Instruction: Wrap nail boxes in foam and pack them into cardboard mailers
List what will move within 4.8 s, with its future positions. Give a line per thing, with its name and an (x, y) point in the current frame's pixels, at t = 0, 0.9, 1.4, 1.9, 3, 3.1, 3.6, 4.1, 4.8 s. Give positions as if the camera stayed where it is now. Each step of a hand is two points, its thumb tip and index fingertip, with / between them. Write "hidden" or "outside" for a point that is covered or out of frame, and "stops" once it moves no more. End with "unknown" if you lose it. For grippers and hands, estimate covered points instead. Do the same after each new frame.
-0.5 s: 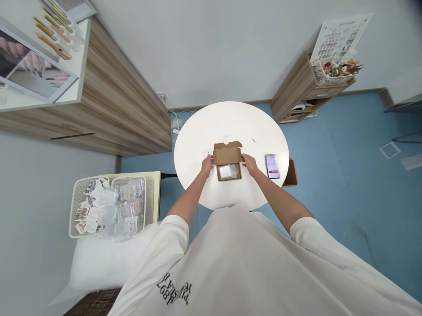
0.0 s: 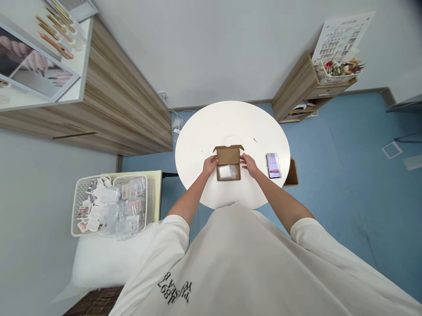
left hand: (218, 160)/(218, 156) (216, 169)/(216, 167) (215, 174)/(214, 168) (217, 175)/(217, 169) (221, 171)/(217, 160) (220, 170)/(215, 158) (216, 167)/(217, 158) (213, 166)/(216, 159) (212, 166)/(216, 159)
right hand: (244, 154)/(240, 157) (235, 169)/(234, 165) (239, 173)/(240, 169) (235, 173)/(234, 170) (238, 164)/(238, 160) (239, 164)/(239, 159) stops

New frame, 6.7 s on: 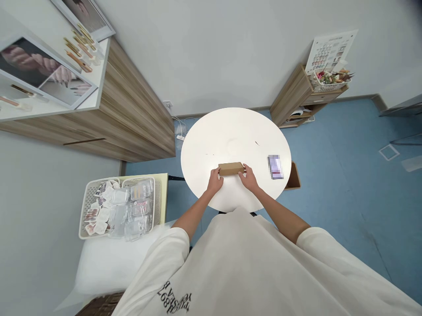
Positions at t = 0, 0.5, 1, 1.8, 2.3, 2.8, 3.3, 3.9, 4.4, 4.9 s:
brown cardboard mailer box: (231, 169) (230, 173) (230, 174) (296, 168) (323, 176) (321, 184) hidden hidden hidden hidden
left hand: (221, 177)/(221, 167) (219, 185)/(217, 174) (222, 185)/(221, 173) (287, 180)/(286, 167) (316, 185)/(312, 170) (317, 184)/(315, 171) (299, 184)/(298, 170) (251, 198)/(247, 185) (208, 214)/(201, 202) (179, 228)/(171, 219)
right hand: (241, 172)/(243, 163) (242, 180)/(243, 174) (239, 181)/(240, 174) (308, 178)/(307, 173) (331, 187)/(334, 177) (328, 187)/(324, 179) (311, 181)/(306, 175) (266, 189)/(260, 183) (221, 202)/(215, 197) (192, 209)/(186, 207)

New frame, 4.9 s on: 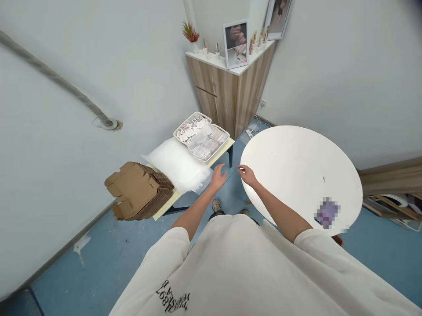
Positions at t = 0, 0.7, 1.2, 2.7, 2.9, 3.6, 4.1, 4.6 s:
clear plastic nail case: hidden (198, 152) (197, 153) (284, 187) (284, 186) stops
left hand: (225, 173)/(225, 164) (193, 158)/(194, 150) (193, 157)/(194, 148) (278, 193)/(281, 187) (276, 190)/(279, 185) (280, 188)/(284, 180) (277, 189)/(278, 182) (281, 183)/(283, 179)
right hand: (240, 171)/(237, 167) (205, 157)/(203, 154) (203, 154)/(201, 151) (289, 195)/(286, 189) (290, 196)/(288, 190) (285, 194)/(284, 190) (285, 194)/(285, 190) (292, 189)/(290, 186)

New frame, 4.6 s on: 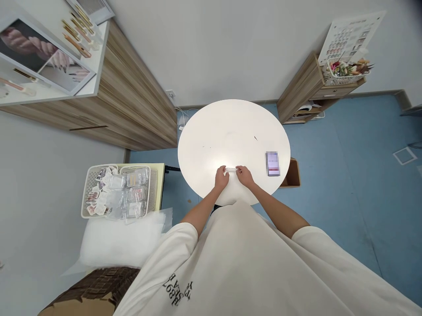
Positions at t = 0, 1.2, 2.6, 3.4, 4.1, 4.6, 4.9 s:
left hand: (227, 173)/(226, 167) (228, 170)/(227, 168) (226, 181)/(226, 174) (219, 178)/(218, 172) (178, 191)/(177, 183) (106, 210)/(105, 203) (92, 211)/(89, 205)
right hand: (238, 171)/(236, 168) (237, 168)/(233, 167) (235, 180)/(234, 173) (238, 173)/(235, 167) (189, 183)/(184, 181) (126, 201)/(121, 199) (105, 205)/(101, 204)

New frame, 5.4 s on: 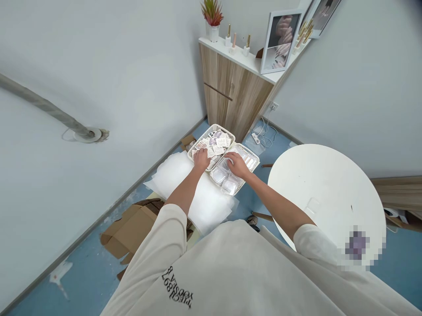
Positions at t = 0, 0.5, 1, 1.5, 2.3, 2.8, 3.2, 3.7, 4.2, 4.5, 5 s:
white card of dark press-on nails: hidden (210, 152) (250, 150) (316, 194) (346, 220) (334, 218) (324, 219) (321, 217) stops
left hand: (211, 158)/(208, 151) (212, 158)/(207, 150) (249, 157)/(247, 145) (307, 197)/(313, 184) (338, 224)/(340, 210) (318, 218)/(322, 205) (307, 219)/(306, 206) (310, 220)/(307, 207) (310, 207)/(307, 197) (311, 205)/(309, 197) (314, 206)/(311, 195)
right hand: (228, 161)/(223, 158) (230, 161)/(224, 158) (258, 156)/(254, 154) (316, 194)/(313, 196) (338, 221)/(336, 220) (331, 222)/(332, 223) (322, 223)/(319, 222) (320, 223)/(316, 220) (325, 216)/(323, 210) (325, 214)/(323, 207) (327, 214)/(325, 205)

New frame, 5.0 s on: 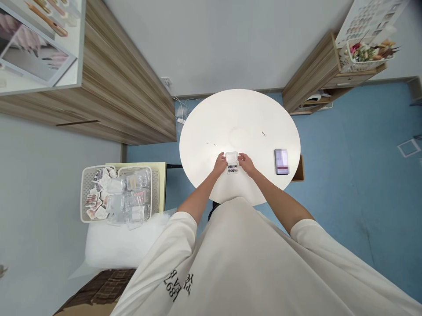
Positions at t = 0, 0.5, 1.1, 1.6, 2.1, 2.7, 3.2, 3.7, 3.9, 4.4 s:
clear plastic nail case: (232, 163) (232, 166) (231, 166) (231, 166) (231, 166) (226, 165) (207, 163) stops
white card of dark press-on nails: (232, 168) (232, 167) (231, 166) (231, 166) (231, 166) (226, 165) (207, 163) stops
left hand: (228, 164)/(224, 153) (224, 171)/(227, 161) (224, 181)/(226, 170) (228, 186)/(229, 171) (226, 186)/(229, 171) (223, 184)/(228, 170) (206, 183)/(210, 168) (203, 184)/(207, 168) (204, 186)/(207, 170) (215, 206)/(212, 191)
right hand: (239, 163)/(239, 154) (240, 170)/(239, 158) (240, 180)/(238, 168) (239, 185)/(235, 171) (239, 186)/(235, 171) (234, 181)/(230, 170) (216, 181)/(212, 169) (215, 180)/(212, 168) (218, 181)/(216, 169) (228, 197)/(222, 185)

